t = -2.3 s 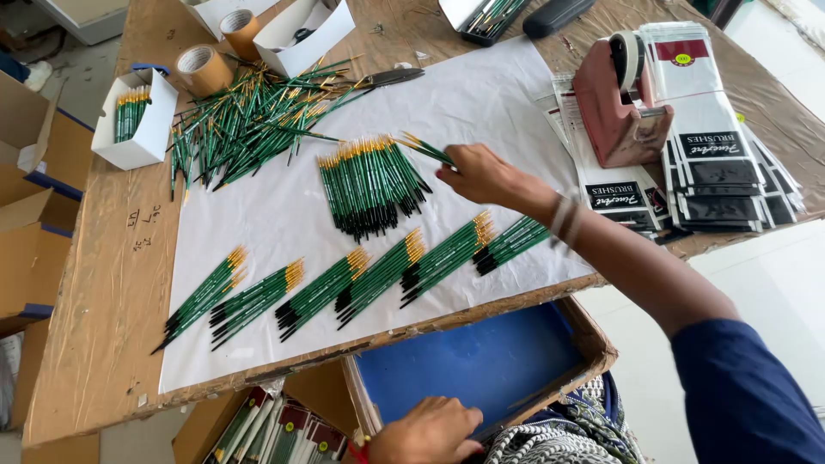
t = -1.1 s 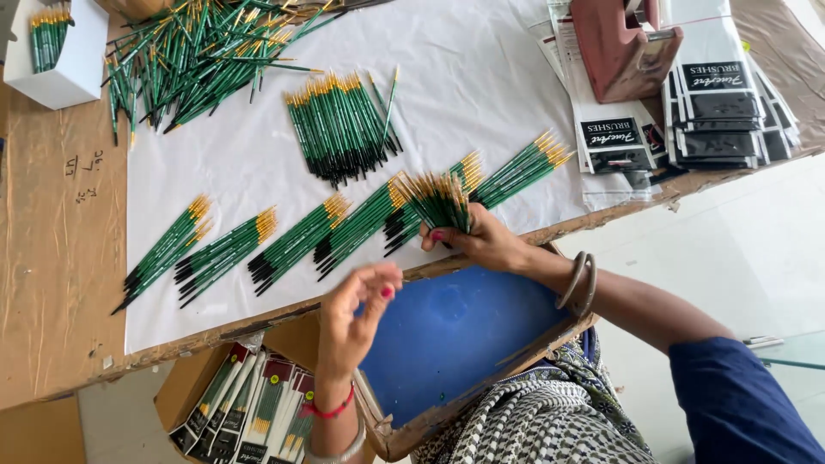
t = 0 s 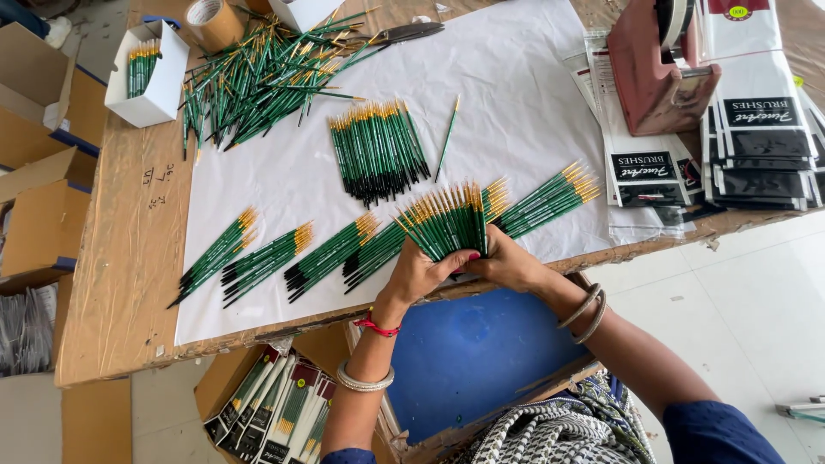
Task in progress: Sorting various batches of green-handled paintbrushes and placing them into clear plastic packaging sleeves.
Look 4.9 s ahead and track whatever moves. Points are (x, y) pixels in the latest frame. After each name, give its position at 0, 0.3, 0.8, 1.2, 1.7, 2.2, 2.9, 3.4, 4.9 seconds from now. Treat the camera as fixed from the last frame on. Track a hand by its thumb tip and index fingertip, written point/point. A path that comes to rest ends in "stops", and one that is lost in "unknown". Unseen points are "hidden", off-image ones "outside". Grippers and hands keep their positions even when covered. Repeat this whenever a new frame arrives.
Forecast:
large bunch of green paintbrushes: (449, 232) (450, 228) (449, 227) (451, 227) (458, 227) (466, 221) (474, 217) (465, 218) (467, 211)
small bundle of green paintbrushes: hidden hidden hidden hidden (397, 247) (404, 233) (409, 221) (411, 218) (401, 234)
left hand: (475, 253)/(471, 237) (471, 251)/(471, 240) (472, 255)/(473, 237) (415, 231)/(417, 233) (387, 214)/(398, 204) (398, 207)/(414, 210) (439, 207)/(441, 205) (450, 207)/(452, 207) (435, 209)/(434, 201)
right hand: (459, 267)/(450, 253) (455, 263)/(450, 251) (452, 270)/(445, 251) (448, 267)/(440, 257) (449, 267)/(440, 257) (452, 264)/(435, 249) (452, 260)/(447, 247) (452, 265)/(440, 248) (447, 257)/(435, 244)

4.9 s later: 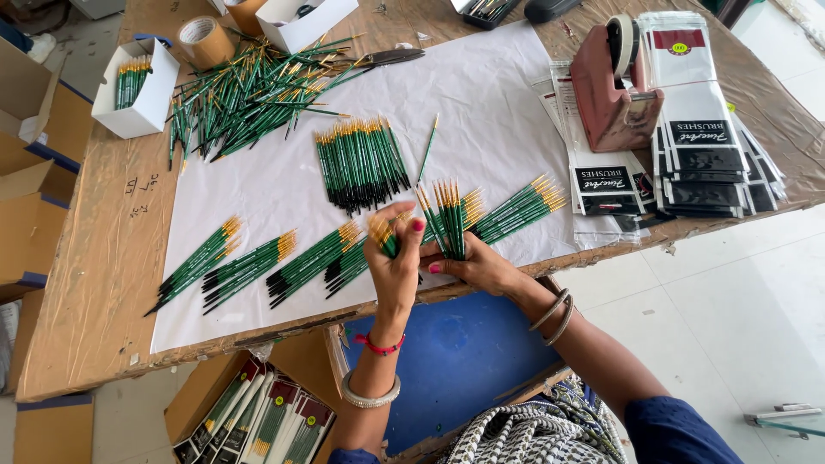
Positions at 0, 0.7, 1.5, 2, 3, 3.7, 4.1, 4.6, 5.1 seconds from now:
large bunch of green paintbrushes: (449, 227) (479, 217) (482, 208) (435, 232) (423, 239) (428, 243) stops
small bundle of green paintbrushes: (388, 240) (237, 204) (156, 254) stops
left hand: (419, 222)/(419, 215) (256, 207)/(236, 217) (202, 197)/(180, 190) (466, 256)/(466, 241) (401, 233)/(398, 221) (410, 229)/(409, 231) (405, 228)/(406, 232) (409, 225)/(415, 226) (412, 225)/(418, 228)
right hand: (430, 269)/(419, 258) (460, 239)/(456, 256) (465, 228)/(459, 237) (432, 262)/(427, 250) (424, 275)/(415, 266) stops

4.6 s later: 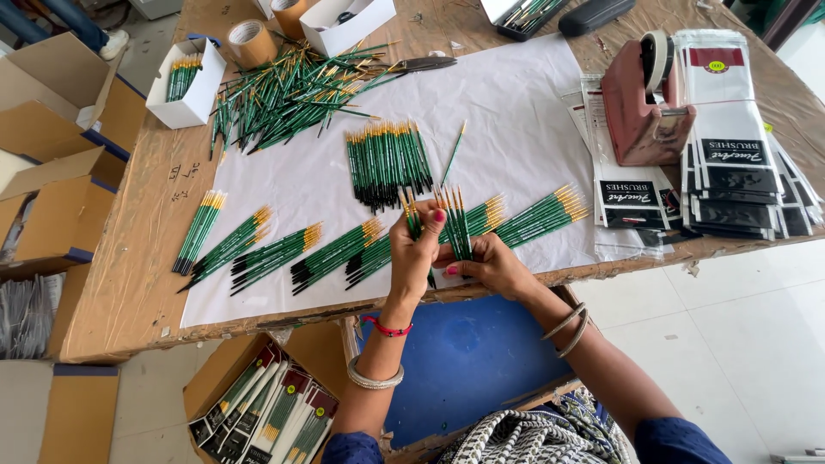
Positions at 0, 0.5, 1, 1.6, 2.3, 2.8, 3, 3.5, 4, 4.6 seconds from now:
large bunch of green paintbrushes: (458, 232) (459, 233) (459, 231) (492, 232) (466, 127) hidden hidden hidden hidden hidden
bundle of green paintbrushes: (414, 226) (416, 223) (416, 221) (365, 260) (345, 271) (363, 269) (359, 266) (350, 262) (354, 236) (393, 216)
handful of green paintbrushes: hidden hidden hidden hidden hidden (434, 149) (437, 151) (466, 206) (452, 213) (451, 218)
left hand: (438, 213)/(444, 215) (442, 213)/(447, 217) (448, 211)/(454, 213) (376, 247)/(387, 257) (359, 248)/(367, 272) (371, 249)/(379, 270) (371, 249)/(378, 271) (363, 242)/(374, 261) (375, 220)/(384, 241) (436, 207)/(430, 207)
right hand: (448, 271)/(436, 258) (446, 271)/(434, 256) (445, 270)/(434, 256) (455, 255)/(441, 252) (449, 140)/(469, 136) (422, 139)/(433, 138) (424, 140)/(439, 144) (451, 223)/(441, 224) (450, 252)/(444, 247) (448, 257)/(441, 247)

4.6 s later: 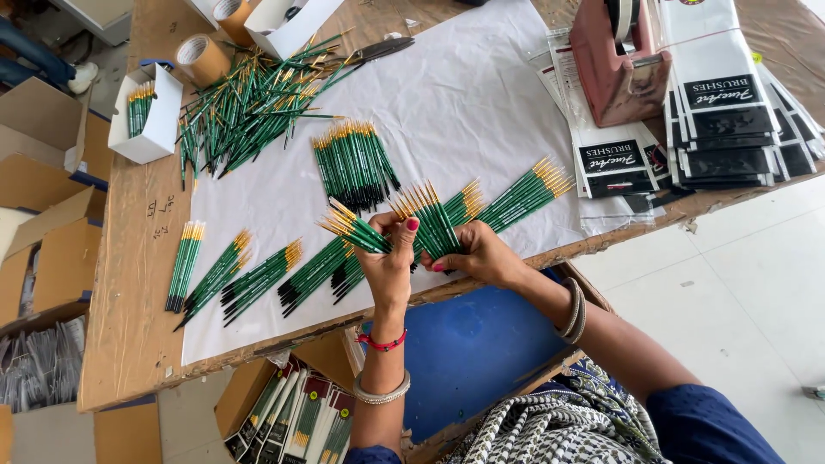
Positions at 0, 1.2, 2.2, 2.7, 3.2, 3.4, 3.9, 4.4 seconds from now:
bundle of green paintbrushes: (369, 237) (372, 232) (385, 233) (287, 230) (261, 161) (292, 264) (292, 306) (279, 302)
handful of green paintbrushes: (432, 226) (438, 225) (441, 227) (454, 230) (464, 190) (461, 189) (403, 111) (406, 130)
left hand: (412, 221)/(407, 221) (402, 220)/(403, 211) (424, 223)/(425, 218) (347, 212)/(343, 210) (274, 148)/(270, 158) (306, 239)/(319, 264) (310, 282)/(319, 303) (297, 279)/(312, 301)
right hand: (436, 266)/(427, 258) (436, 266)/(416, 254) (438, 268)/(436, 272) (444, 268)/(440, 272) (478, 206)/(457, 225) (468, 216)/(465, 235) (410, 131)/(419, 119) (505, 416)/(497, 398)

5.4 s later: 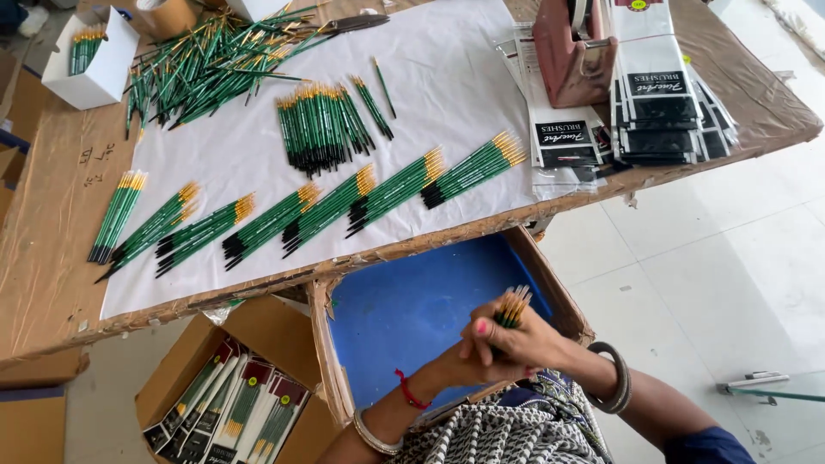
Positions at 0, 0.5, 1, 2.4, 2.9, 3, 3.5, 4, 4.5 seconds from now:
bundle of green paintbrushes: (505, 322) (493, 268) (583, 118) hidden hidden hidden hidden (729, 245) (635, 215)
clear printed plastic sleeves: hidden hidden hidden hidden hidden (725, 63) (725, 63) (649, 71) (644, 65)
left hand: (528, 375)/(516, 369) (460, 328)/(458, 343) (484, 367)/(476, 372) unknown
right hand: (474, 328)/(479, 348) (466, 321)/(467, 282) (555, 107)/(555, 147) (769, 324)/(724, 322) (713, 262)/(679, 267) (769, 223)/(718, 234) outside (703, 219)/(712, 189) (631, 200)/(624, 180)

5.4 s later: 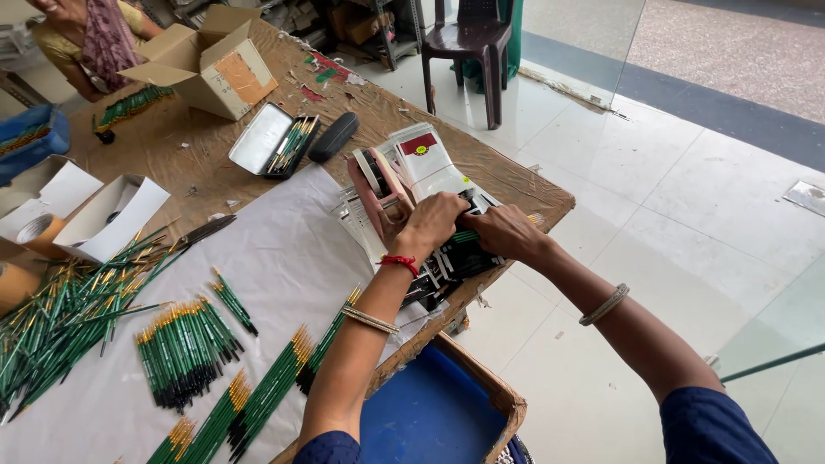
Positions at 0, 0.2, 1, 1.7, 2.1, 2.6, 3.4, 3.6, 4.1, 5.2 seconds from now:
bundle of green paintbrushes: (474, 235) (474, 233) outside (361, 457) (390, 450) outside hidden hidden hidden hidden
clear printed plastic sleeves: (445, 183) (450, 168) outside outside outside outside outside outside outside outside
left hand: (448, 210)/(460, 210) (434, 189)/(458, 174) outside outside outside outside outside outside outside outside
right hand: (481, 229)/(466, 223) (480, 231)/(458, 215) outside outside outside outside outside/(351, 463) outside outside outside

